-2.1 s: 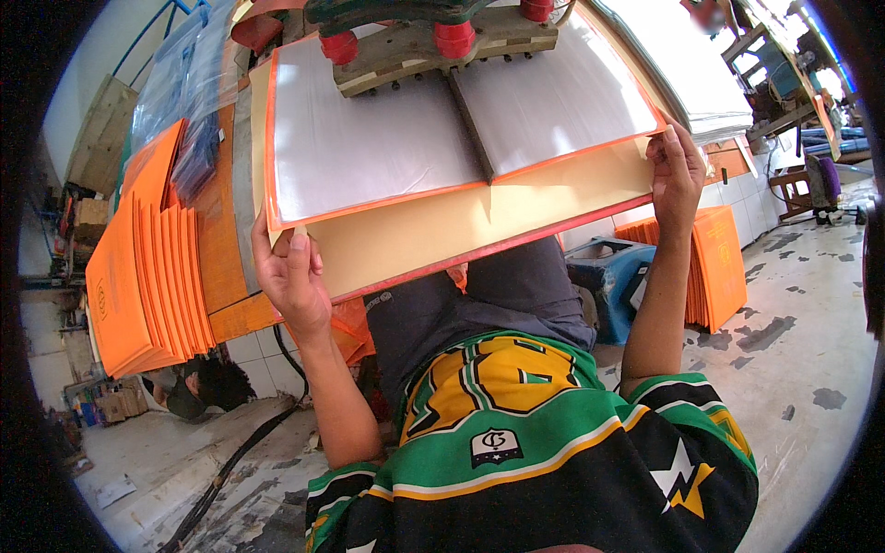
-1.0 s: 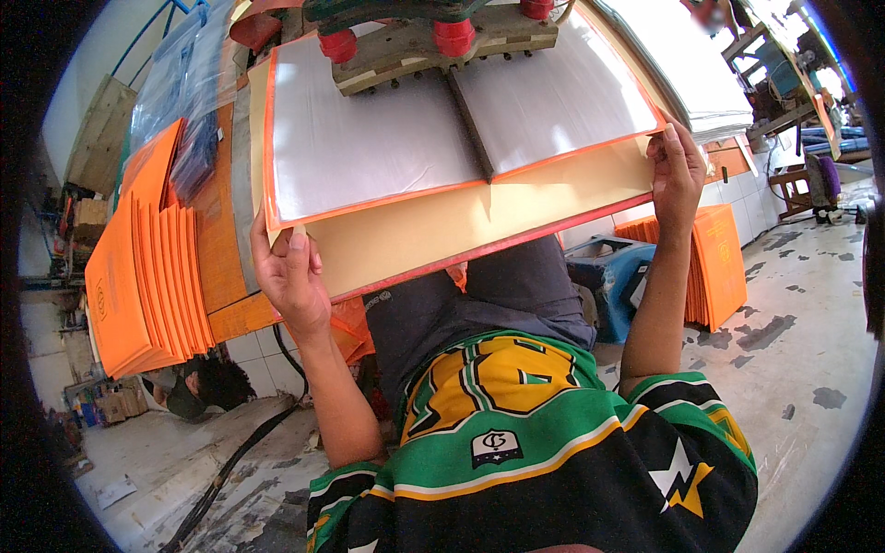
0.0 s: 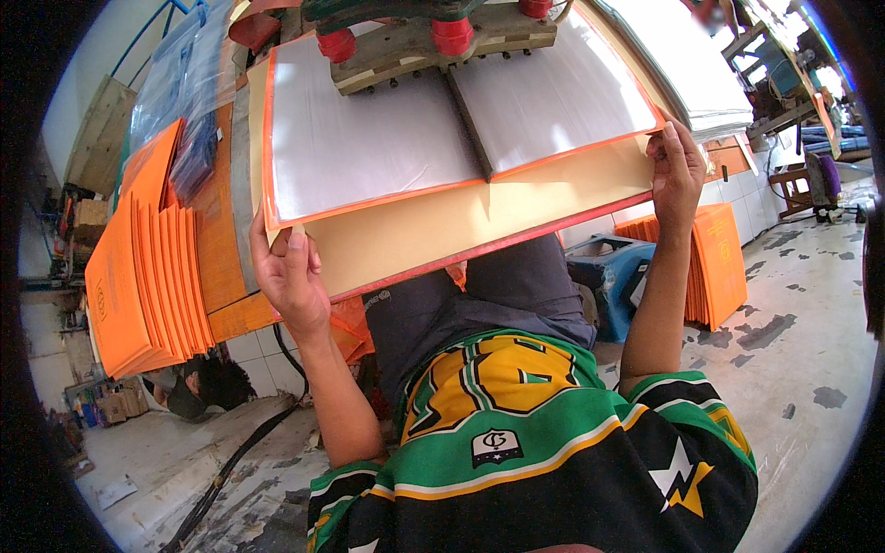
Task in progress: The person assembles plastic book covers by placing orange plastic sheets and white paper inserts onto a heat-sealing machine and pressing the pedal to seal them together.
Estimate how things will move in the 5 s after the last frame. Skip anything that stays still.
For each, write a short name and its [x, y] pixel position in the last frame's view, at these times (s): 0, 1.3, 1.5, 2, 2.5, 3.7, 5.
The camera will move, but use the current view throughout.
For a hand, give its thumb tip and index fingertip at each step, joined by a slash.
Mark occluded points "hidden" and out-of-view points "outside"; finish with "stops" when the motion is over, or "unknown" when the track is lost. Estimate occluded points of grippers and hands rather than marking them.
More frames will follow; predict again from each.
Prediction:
right hand: [673, 128]/[658, 115] [671, 130]/[659, 118] [671, 130]/[659, 118] [671, 130]/[658, 119] [670, 130]/[659, 117] [673, 127]/[657, 112] [649, 126]/[640, 111]

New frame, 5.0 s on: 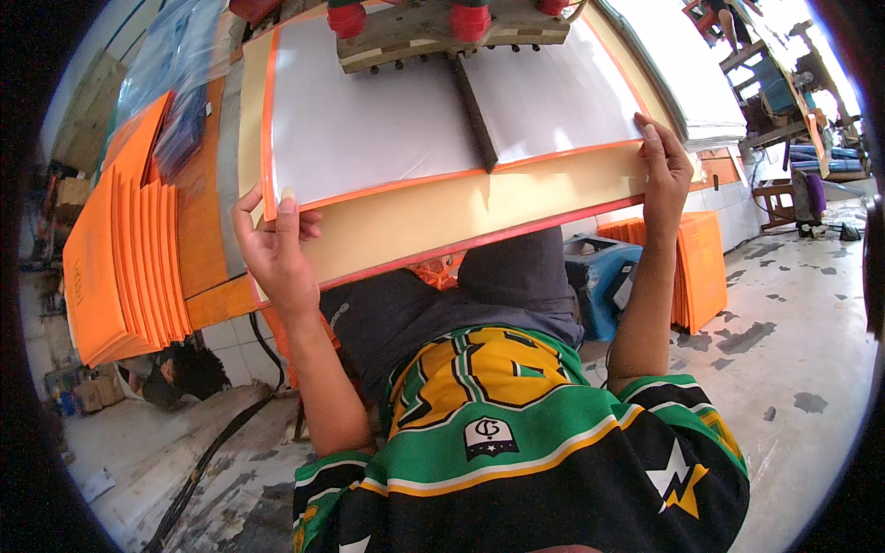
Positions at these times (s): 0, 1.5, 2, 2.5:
left hand: [284, 197]/[273, 185] [289, 192]/[273, 181] [287, 196]/[269, 182] [266, 205]/[271, 156]
right hand: [650, 130]/[641, 116] [646, 127]/[637, 116] [654, 130]/[657, 112] [629, 162]/[623, 115]

